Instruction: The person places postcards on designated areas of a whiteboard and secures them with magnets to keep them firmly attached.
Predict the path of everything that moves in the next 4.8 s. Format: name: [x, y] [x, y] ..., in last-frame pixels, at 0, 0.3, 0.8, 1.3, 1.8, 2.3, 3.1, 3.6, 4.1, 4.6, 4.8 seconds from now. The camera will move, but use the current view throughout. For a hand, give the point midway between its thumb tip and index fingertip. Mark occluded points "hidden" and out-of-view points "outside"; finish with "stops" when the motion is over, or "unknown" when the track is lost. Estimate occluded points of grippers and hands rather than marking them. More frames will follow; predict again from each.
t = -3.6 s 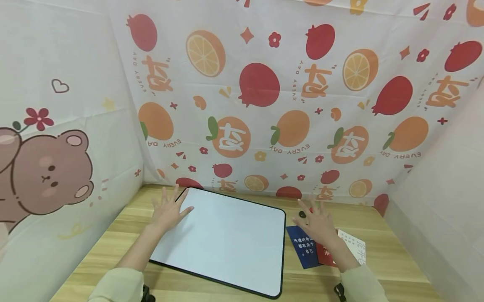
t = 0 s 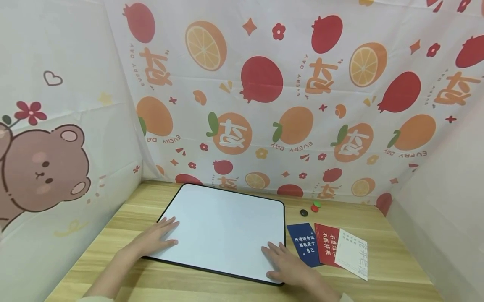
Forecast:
black-framed whiteboard: [222, 232] [224, 231] [227, 228] stops
right hand: [251, 263] [253, 261] [258, 256] [262, 252] [262, 252] unknown

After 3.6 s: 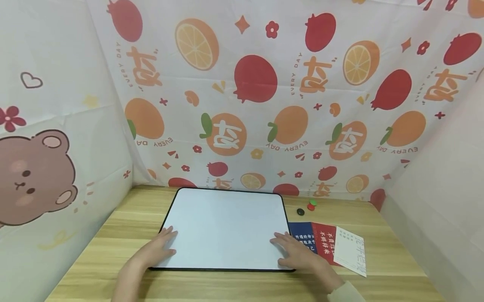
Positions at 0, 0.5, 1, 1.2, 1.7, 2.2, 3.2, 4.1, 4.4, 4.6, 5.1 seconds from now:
right hand: [261, 253] [261, 253] [263, 246] [268, 242] [290, 234] [311, 234] [341, 246] [345, 255] stops

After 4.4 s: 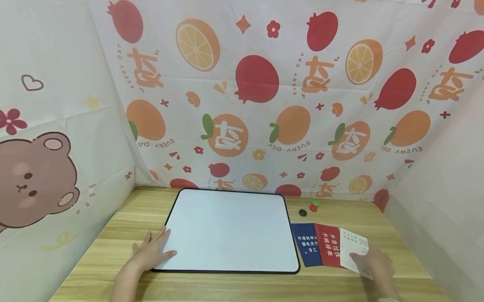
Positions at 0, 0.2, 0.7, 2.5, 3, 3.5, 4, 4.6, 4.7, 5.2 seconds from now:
white postcard: [355, 251] [356, 250] [357, 249] hidden [345, 239] [336, 235] [325, 230] [316, 226] [315, 225] [305, 224]

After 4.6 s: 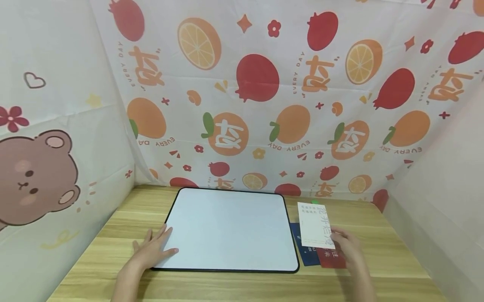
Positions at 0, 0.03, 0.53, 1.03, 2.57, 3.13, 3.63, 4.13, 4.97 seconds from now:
white postcard: [315, 225] [314, 224] [305, 223] [299, 223] [282, 222] [279, 221] [276, 221] [275, 222] [273, 225]
right hand: [319, 232] [318, 232] [308, 229] [302, 229] [285, 227] [281, 226] [278, 226] [277, 225] [274, 227]

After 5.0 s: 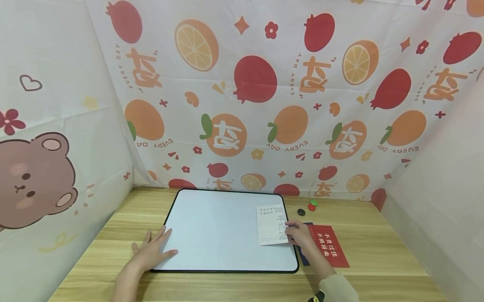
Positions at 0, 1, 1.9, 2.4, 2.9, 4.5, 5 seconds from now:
white postcard: [272, 226] [268, 226] [264, 226] [263, 225] [261, 226] stops
right hand: [273, 227] [269, 229] [265, 229] [263, 229] [261, 230] stops

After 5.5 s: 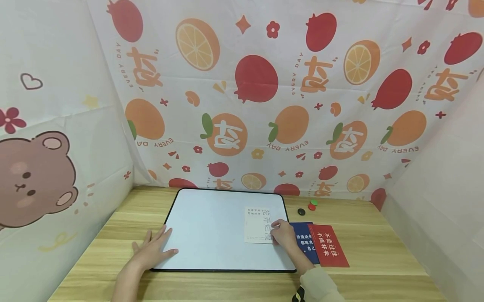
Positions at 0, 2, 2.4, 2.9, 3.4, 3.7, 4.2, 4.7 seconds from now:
right hand: [259, 230] [278, 213] [288, 210] [294, 209] [290, 211] [289, 216] stops

